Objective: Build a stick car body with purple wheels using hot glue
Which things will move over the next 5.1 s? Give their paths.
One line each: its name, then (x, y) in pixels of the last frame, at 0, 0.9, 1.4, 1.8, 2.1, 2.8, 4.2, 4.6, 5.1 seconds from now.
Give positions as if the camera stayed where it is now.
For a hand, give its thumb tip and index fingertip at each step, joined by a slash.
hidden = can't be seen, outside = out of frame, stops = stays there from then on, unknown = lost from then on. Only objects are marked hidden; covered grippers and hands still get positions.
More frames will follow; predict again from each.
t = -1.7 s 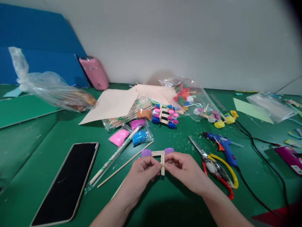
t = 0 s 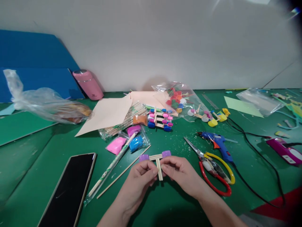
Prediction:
short wooden stick: (159, 170) (164, 166) (163, 168) (163, 168) (163, 168) (166, 166) (155, 168) (154, 168) (140, 158)
short wooden stick: (160, 170) (165, 168) (164, 169) (164, 169) (164, 169) (167, 167) (157, 167) (156, 168) (141, 157)
left hand: (160, 168)/(157, 177) (164, 177)/(167, 171) (163, 176)/(167, 173) (163, 174)/(167, 174) (163, 175)/(167, 174) (164, 176)/(167, 173) (157, 167)/(155, 172) (159, 167)/(160, 172) (140, 154)/(145, 155)
right hand: (161, 167)/(157, 170) (165, 167)/(163, 162) (163, 170)/(161, 166) (163, 170)/(161, 167) (163, 171)/(161, 167) (167, 165)/(164, 162) (159, 173)/(162, 180) (157, 175)/(160, 183) (157, 172)/(152, 170)

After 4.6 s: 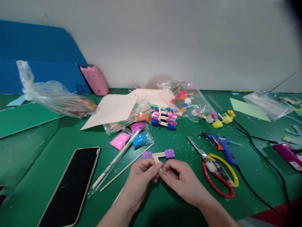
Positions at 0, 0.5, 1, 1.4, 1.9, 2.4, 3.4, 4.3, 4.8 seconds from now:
short wooden stick: (158, 165) (144, 154) (157, 164) stops
short wooden stick: (159, 165) (146, 153) (159, 164) stops
short wooden stick: hidden (156, 166) (166, 173) stops
blue hot glue gun: (222, 143) (222, 143) (222, 143) (222, 143) (222, 143) (217, 148) (194, 157) stops
left hand: (163, 164)/(164, 169) (144, 150)/(149, 152) (159, 160)/(159, 169) (161, 161)/(162, 169) stops
right hand: (160, 172)/(163, 180) (160, 170)/(155, 167) (168, 173)/(168, 178) (218, 147)/(220, 143) (222, 151)/(227, 147) (217, 162)/(208, 156) (199, 174)/(199, 177) (198, 173)/(196, 173) (198, 174)/(194, 172)

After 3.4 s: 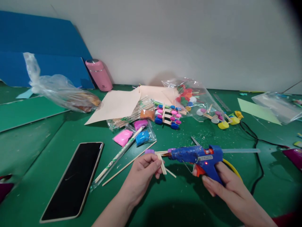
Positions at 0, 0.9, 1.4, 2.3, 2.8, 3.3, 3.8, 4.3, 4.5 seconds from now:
blue hot glue gun: (202, 159) (202, 158) (203, 159) (203, 158) (204, 161) (204, 162) (205, 163) stops
right hand: (204, 176)/(204, 179) (203, 175)/(201, 175) (203, 175)/(199, 174) (204, 173)/(198, 171) (205, 178)/(200, 172) (205, 179)/(199, 173) (206, 181)/(200, 174) (205, 183)/(200, 177) (207, 184)/(200, 175)

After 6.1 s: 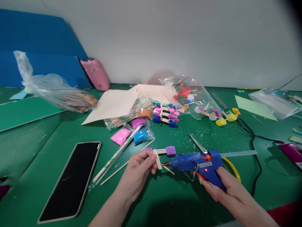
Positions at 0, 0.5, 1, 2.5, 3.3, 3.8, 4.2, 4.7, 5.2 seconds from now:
short wooden stick: (168, 170) (168, 170) (168, 170) (168, 170) (168, 169) (168, 168) (164, 166) (162, 165) (161, 165)
blue hot glue gun: (202, 164) (203, 165) (204, 166) (212, 138) stops
left hand: (158, 155)/(157, 164) (158, 154)/(157, 164) (157, 155)/(157, 163) (155, 153)/(154, 161) (156, 154)/(155, 163) (157, 155)/(157, 165) (159, 156)/(158, 167) (161, 159)/(160, 171) (161, 158)/(160, 171)
right hand: (204, 181)/(200, 180) (205, 183)/(199, 179) (205, 185)/(199, 182) (212, 142)/(216, 136) (173, 170)/(170, 173) (173, 169)/(169, 172) (163, 165)/(163, 164) (160, 163)/(162, 162) (160, 166)/(162, 161)

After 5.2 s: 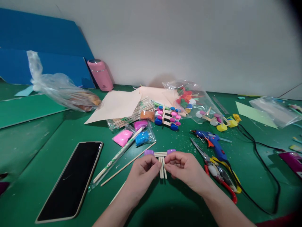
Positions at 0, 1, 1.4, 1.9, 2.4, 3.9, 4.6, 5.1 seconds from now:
right hand: (162, 169)/(164, 164) (164, 159)/(162, 165) (164, 164)/(162, 170) (166, 165)/(168, 172) stops

